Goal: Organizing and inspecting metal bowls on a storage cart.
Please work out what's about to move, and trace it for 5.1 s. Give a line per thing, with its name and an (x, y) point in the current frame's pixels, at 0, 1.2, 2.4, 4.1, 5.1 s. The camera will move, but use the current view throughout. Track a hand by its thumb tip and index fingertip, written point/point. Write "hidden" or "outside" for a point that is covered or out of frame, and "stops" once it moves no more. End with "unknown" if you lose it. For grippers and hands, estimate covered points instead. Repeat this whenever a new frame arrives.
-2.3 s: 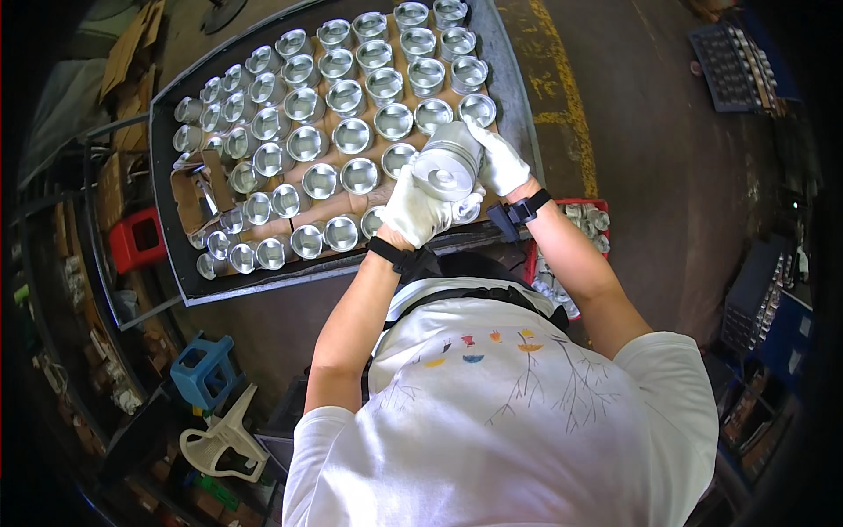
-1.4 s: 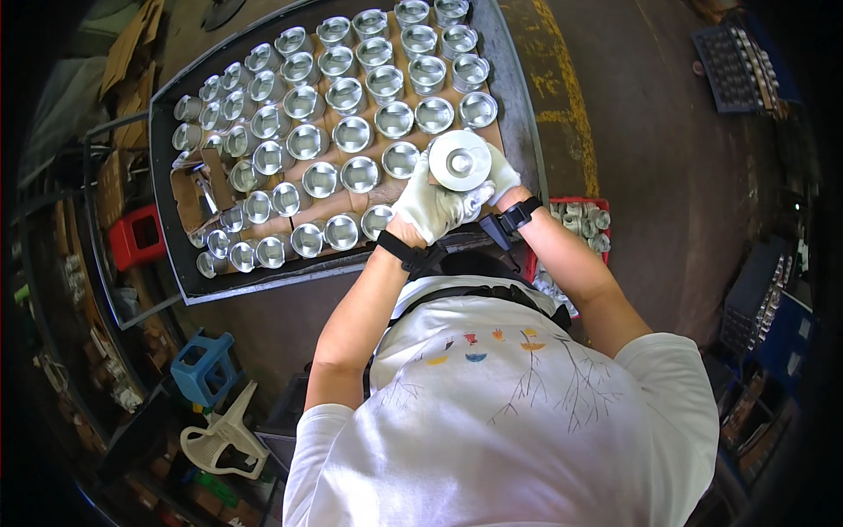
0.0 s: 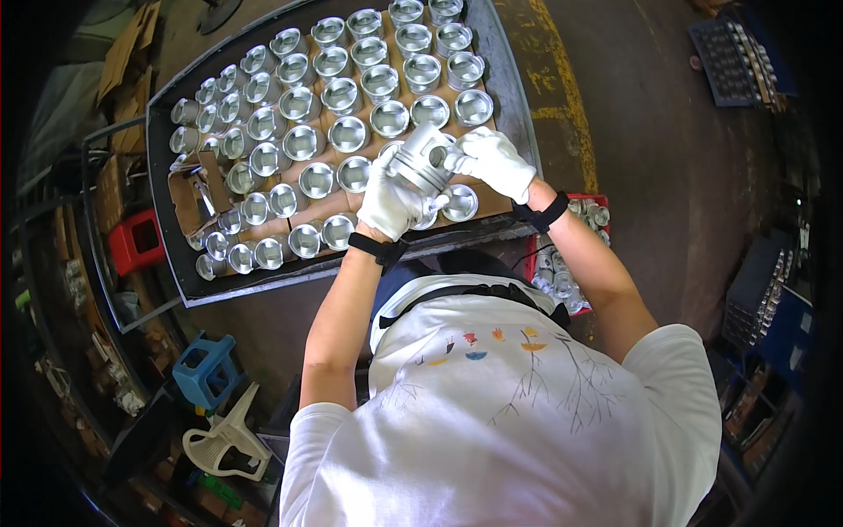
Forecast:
silver metal piston: (425, 159) (472, 166) (490, 175) stops
silver metal piston: (473, 107) (473, 107) (474, 110) (437, 161) (434, 148)
left hand: (394, 146)/(428, 142) (407, 182)/(423, 186) (358, 220)/(372, 218) (409, 153)/(452, 153) (395, 143)/(433, 138)
right hand: (456, 165)/(448, 156) (486, 167)/(480, 166) (481, 117)/(478, 110) (437, 153)/(421, 153) (460, 116)/(445, 116)

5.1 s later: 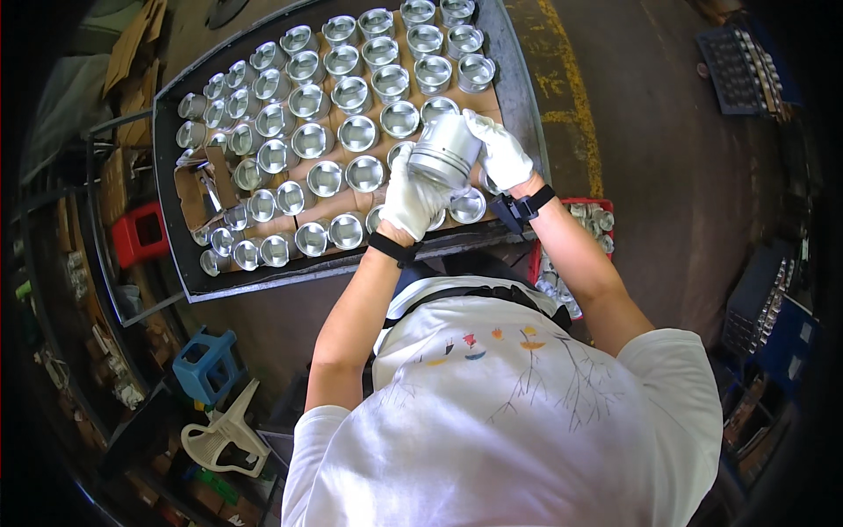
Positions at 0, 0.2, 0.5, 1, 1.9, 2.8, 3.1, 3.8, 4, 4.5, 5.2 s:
silver metal piston: (445, 150) (450, 146) (437, 147) (450, 165) (466, 160) (493, 135) stops
silver metal piston: (476, 71) (476, 71) (476, 71) (476, 71) (476, 71) (476, 71) (477, 77) (461, 141) (459, 158) (445, 165) (445, 154)
left hand: (407, 144)/(445, 140) (421, 146)/(438, 139) (403, 139)/(439, 135) (423, 150)/(438, 147) (424, 162)/(452, 168) (380, 201)/(400, 203) (365, 200)/(383, 202) (423, 143)/(452, 152) (424, 148)/(456, 156) (417, 139)/(454, 147) (415, 143)/(439, 141)
right hand: (473, 119)/(457, 118) (469, 123)/(454, 121) (470, 150)/(462, 145) (457, 134)/(448, 146) (489, 158)/(482, 159) (485, 96)/(485, 92) (485, 87)/(485, 79) (465, 156)/(458, 146) (463, 164)/(453, 155) (466, 163)/(458, 158) (463, 160)/(454, 147)

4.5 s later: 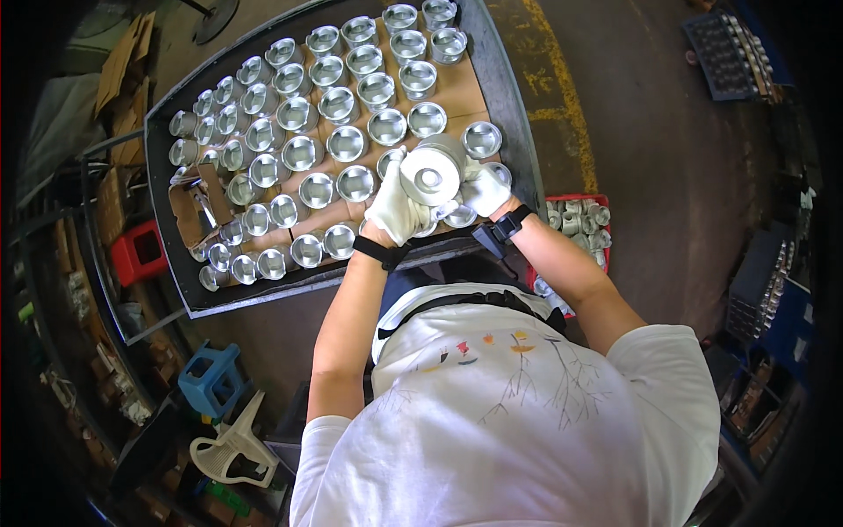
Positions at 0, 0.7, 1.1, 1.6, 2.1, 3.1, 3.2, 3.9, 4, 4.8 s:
silver metal piston: (432, 173) (430, 162) (415, 165) (435, 177) (431, 169) (469, 98) stops
silver metal piston: (448, 45) (448, 45) (448, 45) (448, 45) (448, 45) (448, 45) (449, 42) (442, 74) (440, 86) (441, 160)
left hand: (402, 149)/(440, 154) (399, 153)/(424, 149) (387, 155)/(421, 150) (405, 160)/(423, 152) (405, 153)/(435, 146) (375, 180)/(389, 177) (375, 179)/(390, 175) (375, 159)/(392, 155) (384, 154)/(401, 151) (407, 141)/(447, 146)
right hand: (454, 168)/(445, 164) (450, 166)/(440, 153) (445, 175)/(447, 162) (439, 151)/(427, 152) (455, 161)/(453, 166) (461, 74)/(462, 67) (458, 67)/(458, 59) (466, 70)/(455, 69) (457, 86)/(445, 83) (454, 156)/(440, 146)

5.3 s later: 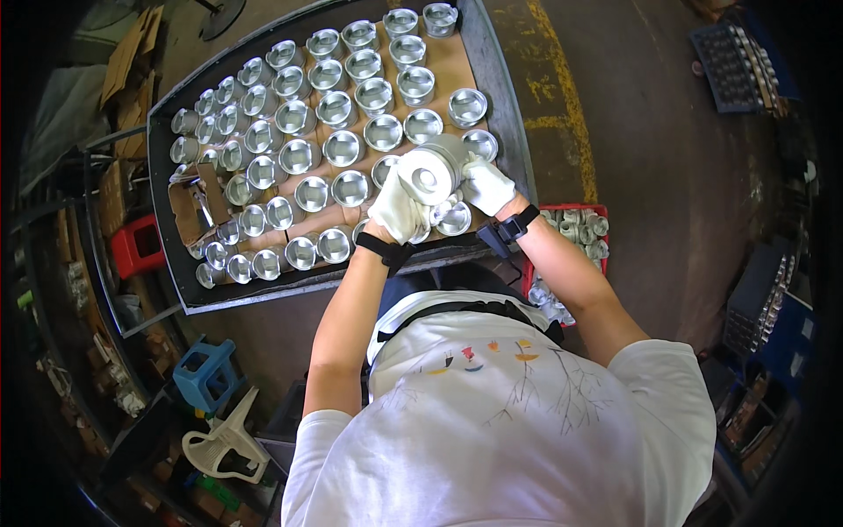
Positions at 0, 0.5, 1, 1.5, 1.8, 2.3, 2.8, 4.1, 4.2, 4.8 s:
silver metal piston: (431, 170) (430, 170) (416, 169) (435, 176) (425, 166) (452, 93) (487, 68) (457, 67) stops
silver metal piston: (440, 18) (440, 18) (440, 18) (440, 18) (440, 18) (440, 18) (440, 18) (437, 78) (435, 100) (429, 161)
left hand: (400, 156)/(436, 161) (397, 156)/(430, 154) (390, 154)/(423, 149) (409, 160)/(427, 155) (395, 153)/(430, 155) (398, 145)/(428, 148) (373, 175)/(400, 177) (369, 155)/(392, 154) (379, 147)/(403, 147) (395, 141)/(438, 149)
right hand: (456, 170)/(449, 167) (450, 176)/(445, 164) (452, 178)/(447, 164) (439, 150)/(435, 154) (463, 134)/(461, 130) (468, 94)/(465, 92) (498, 64)/(497, 67) (451, 78)/(441, 71) (444, 107)/(434, 98) (450, 159)/(441, 150)

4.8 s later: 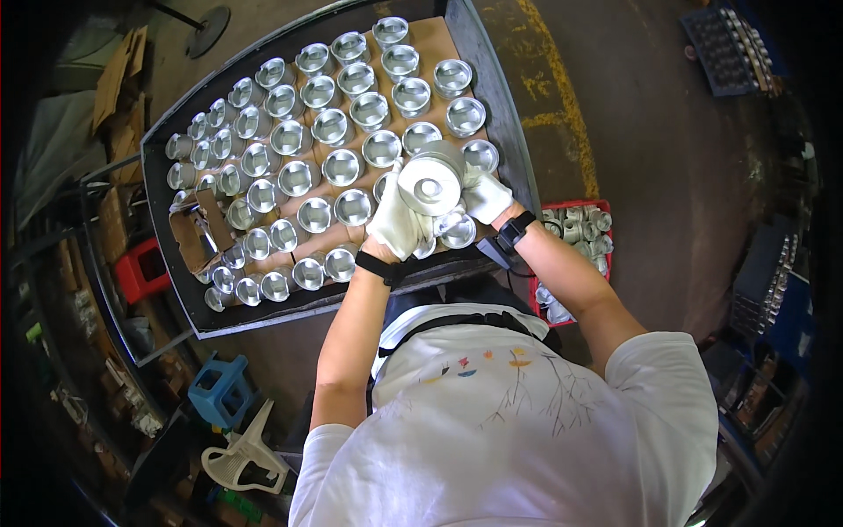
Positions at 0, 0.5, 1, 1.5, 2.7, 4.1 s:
silver metal piston: (431, 180) (440, 173) (432, 184) (448, 189) (437, 33) (441, 41)
left hand: (395, 165)/(440, 168) (403, 166)/(437, 163) (398, 169)/(432, 163) (415, 175)/(437, 172) (350, 198)/(372, 194) (397, 245)/(415, 242)
right hand: (452, 176)/(442, 167) (469, 175)/(459, 163) (462, 187)/(464, 181) (447, 164)/(444, 167) (455, 32)/(460, 34) (450, 226)/(453, 218)

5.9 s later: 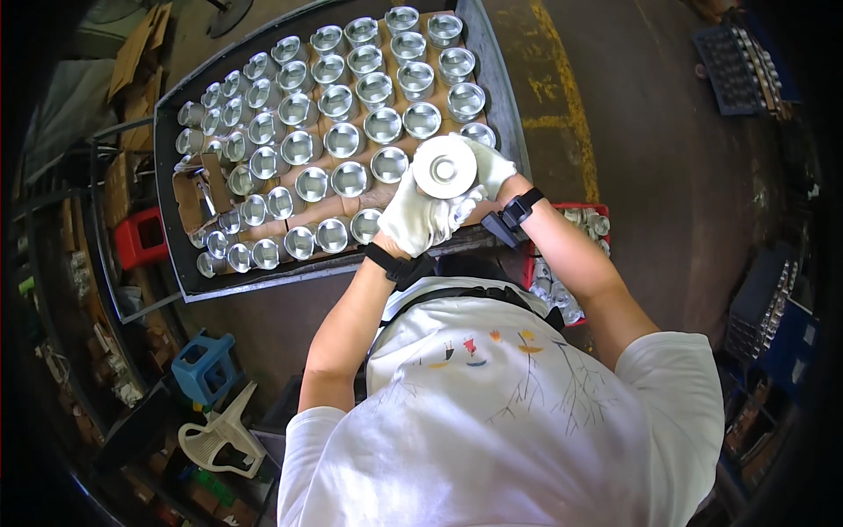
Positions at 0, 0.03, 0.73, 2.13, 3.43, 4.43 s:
silver metal piston: (445, 167) (445, 167) (457, 159) (439, 166) (459, 205) (446, 216)
left hand: (437, 174)/(462, 166) (442, 179)/(464, 169) (427, 146)/(469, 153) (441, 195)/(422, 154) (398, 197)/(417, 204) (369, 204)/(387, 206)
right hand: (452, 141)/(436, 142) (452, 141)/(437, 142) (480, 120)/(459, 122) (458, 159)/(458, 169) (473, 201)/(472, 205) (441, 180)/(440, 178)

